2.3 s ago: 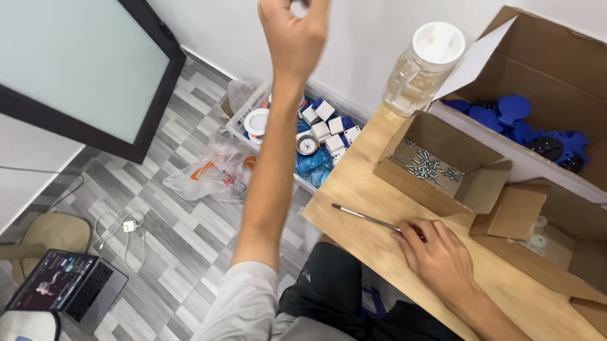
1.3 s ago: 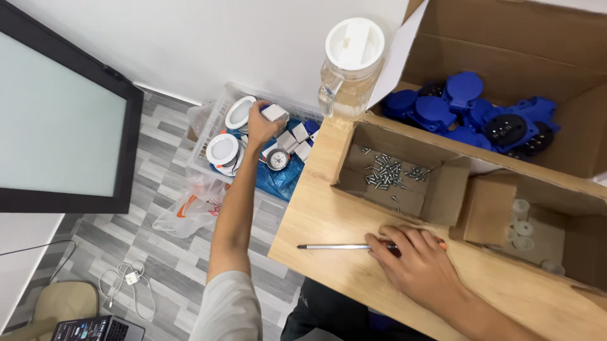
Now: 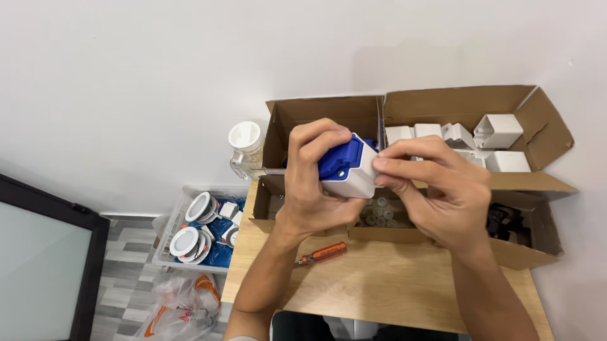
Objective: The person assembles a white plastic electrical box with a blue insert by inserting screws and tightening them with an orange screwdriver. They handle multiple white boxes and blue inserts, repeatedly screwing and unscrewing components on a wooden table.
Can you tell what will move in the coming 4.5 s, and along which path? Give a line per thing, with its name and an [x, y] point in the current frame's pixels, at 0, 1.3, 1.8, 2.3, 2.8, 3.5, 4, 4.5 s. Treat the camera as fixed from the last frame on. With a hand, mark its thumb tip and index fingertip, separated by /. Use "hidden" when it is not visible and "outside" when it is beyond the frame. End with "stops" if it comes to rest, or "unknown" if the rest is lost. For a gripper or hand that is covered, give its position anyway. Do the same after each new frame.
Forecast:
white electrical box with blue insert: [347, 168] [352, 166] [352, 165] [353, 164] [352, 218] [340, 270] [346, 267] [344, 278]
small white plastic plug: [378, 168] [378, 163] [379, 164] [386, 161] [395, 185] hidden hidden hidden
left hand: [361, 175]/[342, 136] [362, 163]/[351, 133] [360, 162]/[349, 132] [359, 161]/[351, 130] [373, 252]/[347, 186] [344, 286]/[330, 259] [351, 290]/[334, 266] [342, 308]/[346, 275]
right hand: [380, 172]/[382, 163] [375, 173]/[383, 152] [380, 174]/[387, 161] [387, 171]/[395, 164] [393, 197]/[387, 182] [472, 266]/[469, 252] [499, 238]/[499, 230] outside

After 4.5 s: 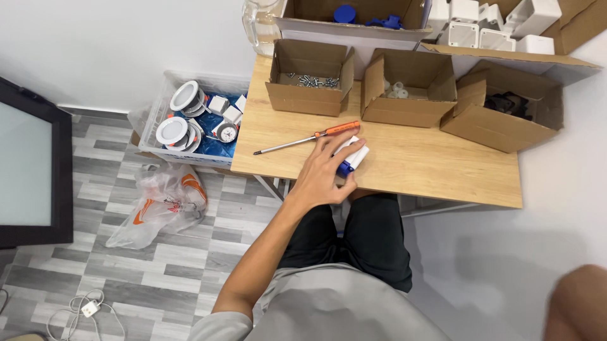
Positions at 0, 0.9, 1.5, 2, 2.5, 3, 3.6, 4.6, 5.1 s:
white electrical box with blue insert: [352, 156] [320, 166] [342, 151] [341, 138] [342, 136] [342, 139] [341, 139] [341, 140] [336, 137]
orange-handled screwdriver: [310, 138] [343, 145] [433, 169] [424, 167] [420, 162] [417, 165] [416, 163] [418, 162] [408, 158]
left hand: [354, 175]/[365, 142] [340, 178]/[321, 155] [355, 161]/[346, 134] [356, 164]/[351, 134] [360, 153]/[353, 127] [361, 155]/[357, 129] [359, 154]/[355, 131] [359, 154]/[355, 131] [352, 152]/[351, 128]
right hand: [518, 154]/[524, 150] [353, 159]/[351, 148] [453, 190]/[457, 179] [456, 179]/[458, 177] [443, 167]/[449, 167] [443, 165]/[446, 166] [439, 175]/[441, 165] [440, 176]/[447, 161] [433, 161]/[428, 152]

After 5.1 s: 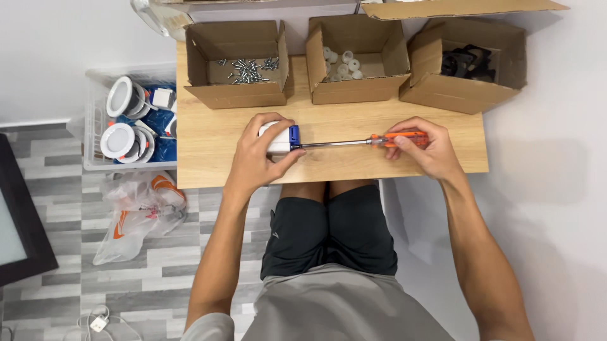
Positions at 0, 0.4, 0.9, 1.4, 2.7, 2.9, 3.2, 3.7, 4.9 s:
right hand: [393, 141]/[387, 131] [397, 134]/[391, 129] [396, 152]/[399, 128] [403, 141]/[401, 133] [409, 127]/[400, 130] [403, 139]/[405, 128] [392, 151]/[399, 125] [402, 144]/[406, 130] [413, 130]/[412, 125]

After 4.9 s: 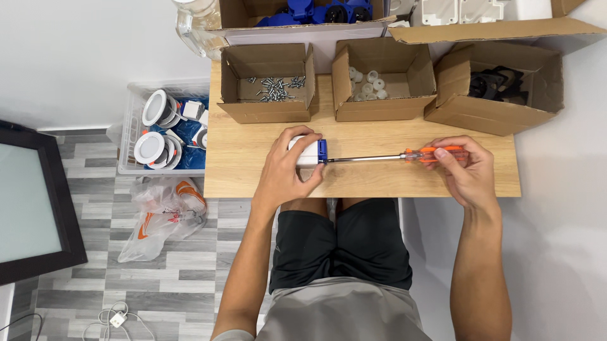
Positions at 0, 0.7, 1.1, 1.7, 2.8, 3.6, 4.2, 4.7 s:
white electrical box with blue insert: [308, 152] [309, 151] [310, 151] [310, 151] [310, 155] [308, 154] [342, 160] [348, 163]
orange-handled screwdriver: [398, 156] [401, 157] [402, 157] [401, 156] [404, 155] [419, 138] [437, 163] [448, 179]
left hand: [324, 166]/[321, 137] [321, 166]/[322, 136] [321, 165]/[322, 137] [322, 163]/[322, 136] [328, 163]/[330, 146] [287, 112]/[281, 90] [355, 176]/[352, 146] [365, 181]/[361, 164]
right hand: [437, 150]/[436, 144] [445, 147]/[439, 146] [446, 146]/[440, 146] [442, 151]/[442, 145] [453, 145]/[444, 144] [467, 139]/[462, 141] [483, 173]/[483, 168] [504, 182]/[501, 182]

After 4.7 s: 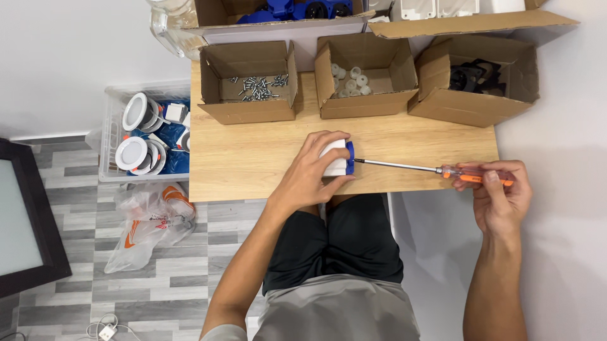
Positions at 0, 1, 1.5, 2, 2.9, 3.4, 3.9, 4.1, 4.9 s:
orange-handled screwdriver: [435, 170] [425, 171] [422, 169] [426, 162] [425, 165] [424, 161] [427, 155] [426, 154] [420, 157]
small metal screw: hidden [351, 165] [351, 165] [353, 163] [354, 160] [352, 157] [350, 153] [351, 154] [344, 153]
left hand: [354, 176]/[350, 159] [351, 177]/[352, 153] [350, 175]/[352, 153] [350, 174]/[353, 153] [350, 178]/[354, 155] [350, 180]/[351, 158] [352, 178]/[349, 158] [345, 172]/[348, 158] [339, 164]/[340, 161]
right hand: [490, 171]/[486, 171] [467, 171]/[463, 171] [458, 168]/[459, 152] [460, 171]/[471, 155] [454, 179]/[465, 152] [461, 173]/[474, 152] [461, 157]/[464, 150] [459, 163]/[468, 139] [462, 153]/[463, 140]

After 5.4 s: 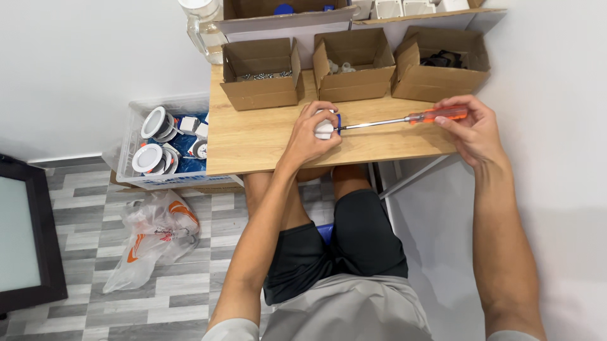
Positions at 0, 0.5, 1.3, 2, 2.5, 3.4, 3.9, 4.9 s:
white electrical box with blue insert: [326, 126] [326, 122] [327, 122] [324, 115] [324, 115] [330, 113] [331, 110] [323, 112]
left hand: [333, 134]/[336, 128] [335, 129]/[335, 123] [342, 121]/[339, 117] [277, 55]/[280, 66] [311, 91]/[304, 77] [339, 122]/[340, 101] [343, 117]/[339, 103] [335, 118]/[334, 106]
right hand: [436, 119]/[442, 107] [441, 103]/[438, 111] [442, 95]/[440, 98] [441, 98]/[439, 103] [440, 100]/[440, 103] [444, 99]/[443, 104] [441, 101]/[443, 105] [424, 114]/[418, 137]

